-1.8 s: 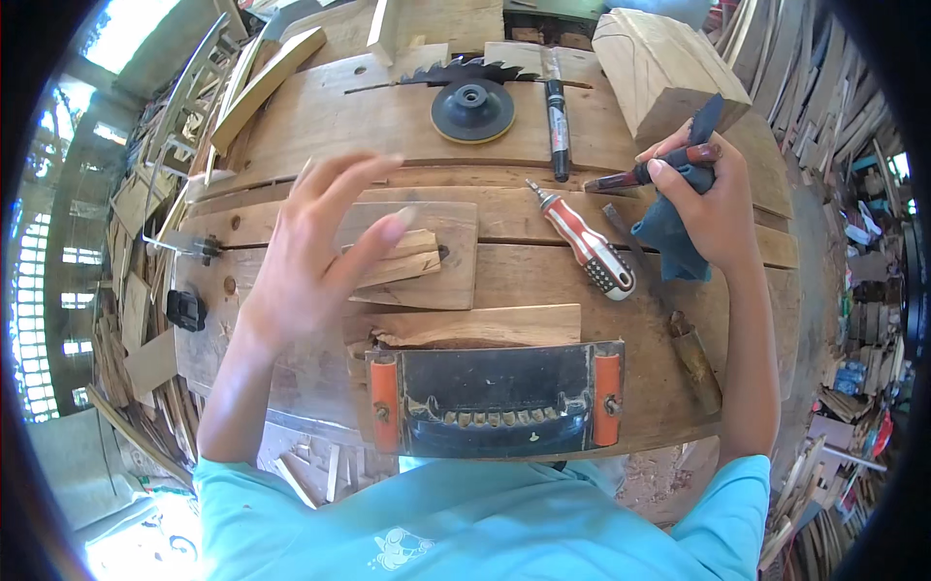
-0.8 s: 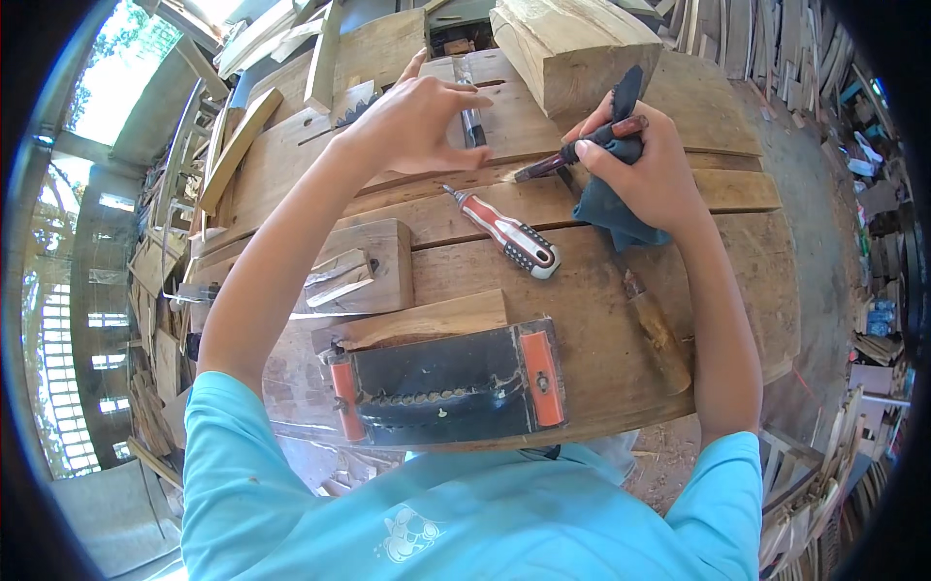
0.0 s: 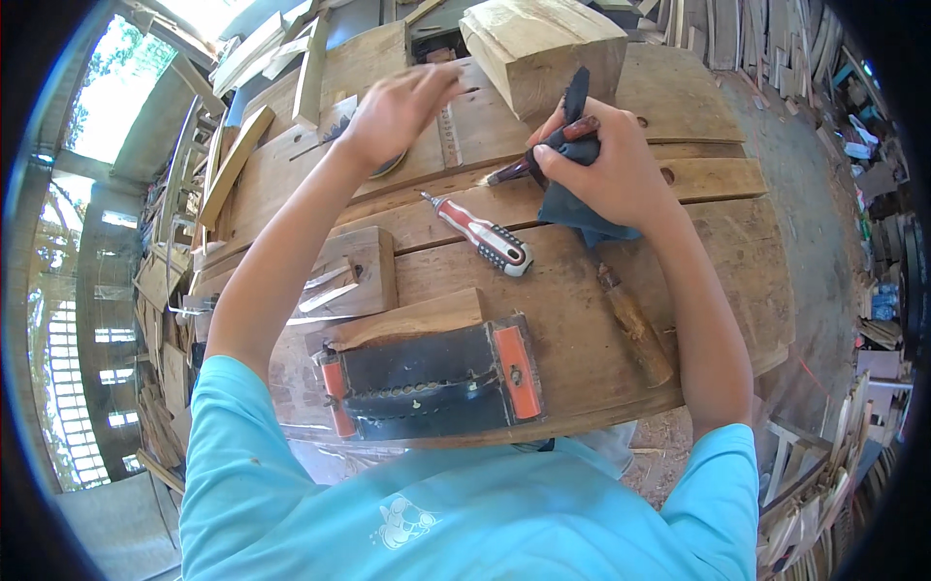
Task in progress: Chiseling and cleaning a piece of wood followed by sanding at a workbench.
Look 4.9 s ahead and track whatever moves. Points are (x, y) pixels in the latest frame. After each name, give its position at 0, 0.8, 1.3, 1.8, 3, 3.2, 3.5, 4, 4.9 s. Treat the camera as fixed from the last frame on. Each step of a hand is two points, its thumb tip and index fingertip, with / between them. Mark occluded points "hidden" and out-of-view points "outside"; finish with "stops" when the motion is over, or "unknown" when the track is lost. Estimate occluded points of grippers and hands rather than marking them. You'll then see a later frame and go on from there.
paintbrush with dark and orange handle: (535, 158) (540, 156) (539, 158) (534, 160) (476, 178) (481, 182) (483, 187) (500, 178) (504, 174)
dark teal cloth: (576, 209) (577, 207) (586, 210) (590, 210) (529, 225) (537, 233) (535, 239) (552, 232) (559, 231)
black marker pen: (431, 86) (447, 120) stops
left hand: (458, 92)/(460, 72) (457, 153)/(448, 65) (464, 150)/(450, 65) (332, 293)/(322, 254) (265, 250)/(264, 251) (258, 248)/(262, 248) (256, 246)/(259, 248) (244, 255)/(246, 260) (214, 294)/(207, 287)
right hand: (543, 152)/(557, 140) (542, 154)/(555, 144) (551, 157)/(550, 149) (547, 156)/(554, 146) (490, 184)/(496, 162) (500, 196)/(503, 175) (503, 201)/(502, 173) (518, 185)/(515, 162) (524, 183)/(521, 162)

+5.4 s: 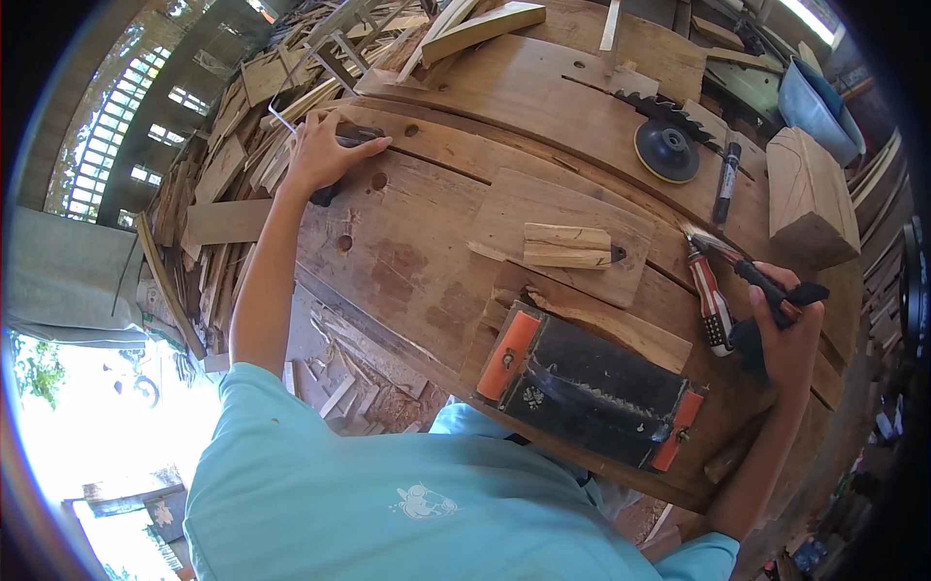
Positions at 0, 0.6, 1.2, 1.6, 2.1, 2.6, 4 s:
try square with dark handle and steel blade: (354, 137) (337, 106) (328, 94) (312, 79) (320, 81) (280, 68) (306, 74)
left hand: (385, 147)/(348, 122) (362, 127)/(324, 91) (361, 123)/(318, 74) (353, 102)/(300, 55) (386, 101)/(320, 45) (349, 46)/(288, 39) (329, 86)/(301, 63)
right hand: (756, 288)/(760, 271) (757, 289)/(761, 270) (756, 290)/(760, 272) (757, 291)/(761, 273) (765, 288)/(766, 268) (770, 282)/(768, 262) (777, 304)/(781, 279)

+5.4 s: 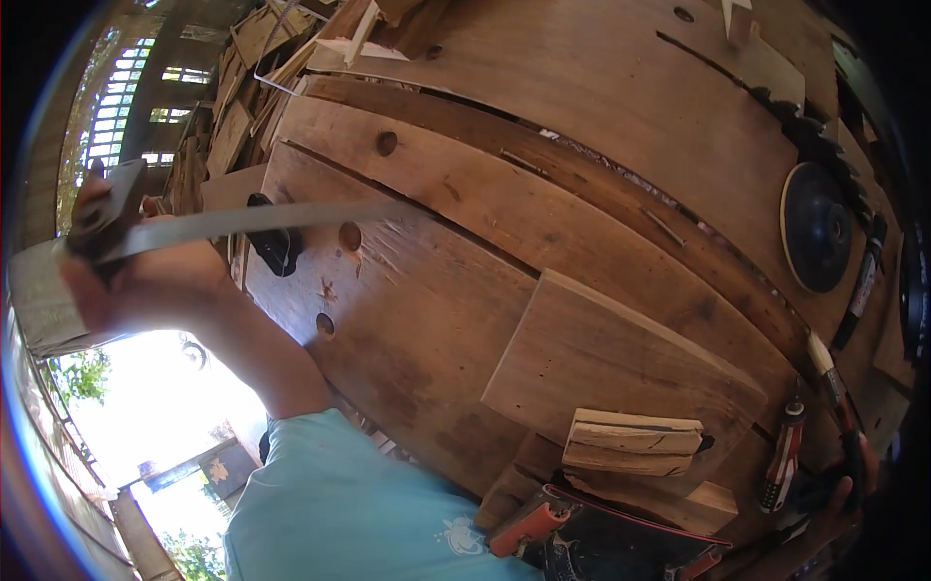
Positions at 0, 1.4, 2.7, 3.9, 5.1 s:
try square with dark handle and steel blade: (113, 218) (114, 250) (119, 112) (104, 255) (117, 183)
left hand: (64, 257)/(88, 171) (96, 310)/(87, 214) (135, 56)/(155, 66) (100, 227)/(112, 149) (143, 117)/(131, 119)
right hand: (852, 478)/(867, 440) (846, 477)/(865, 441) (835, 473)/(860, 434) (840, 458)/(860, 421) (828, 464)/(853, 427)

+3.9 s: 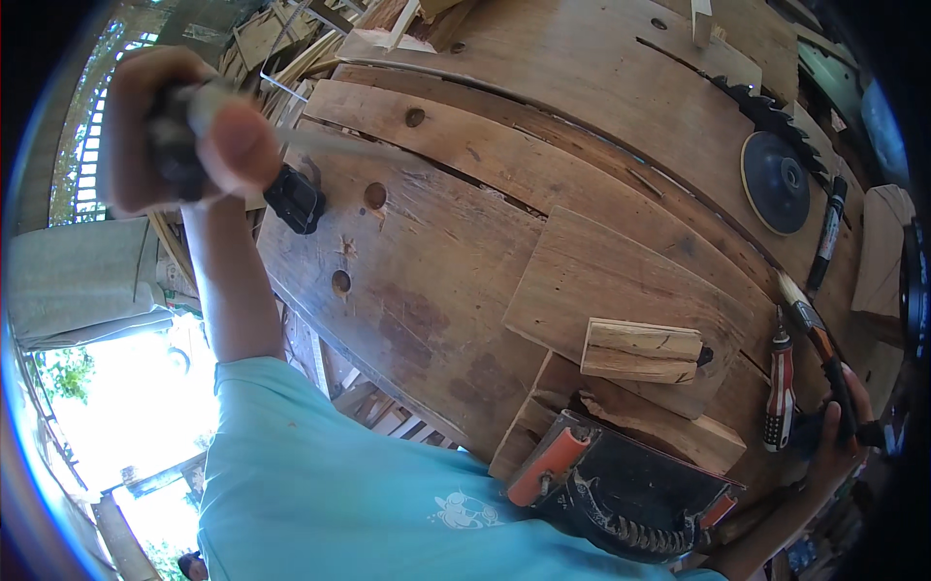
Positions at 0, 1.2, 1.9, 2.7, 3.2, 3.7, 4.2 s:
dark teal cloth: (809, 431) (800, 432) (800, 429) (797, 422) stops
try square with dark handle and steel blade: (183, 134) (195, 92) (284, 105) (302, 110) stops
left hand: (224, 81)/(202, 59) (253, 34)/(210, 50) (314, 83)/(280, 92) (331, 105)/(294, 97) (333, 110)/(297, 90) (330, 109)/(302, 83) (323, 121)/(298, 84)
right hand: (834, 404)/(848, 371) (824, 412)/(843, 377) (825, 406)/(842, 372) (821, 397)/(837, 368) stops

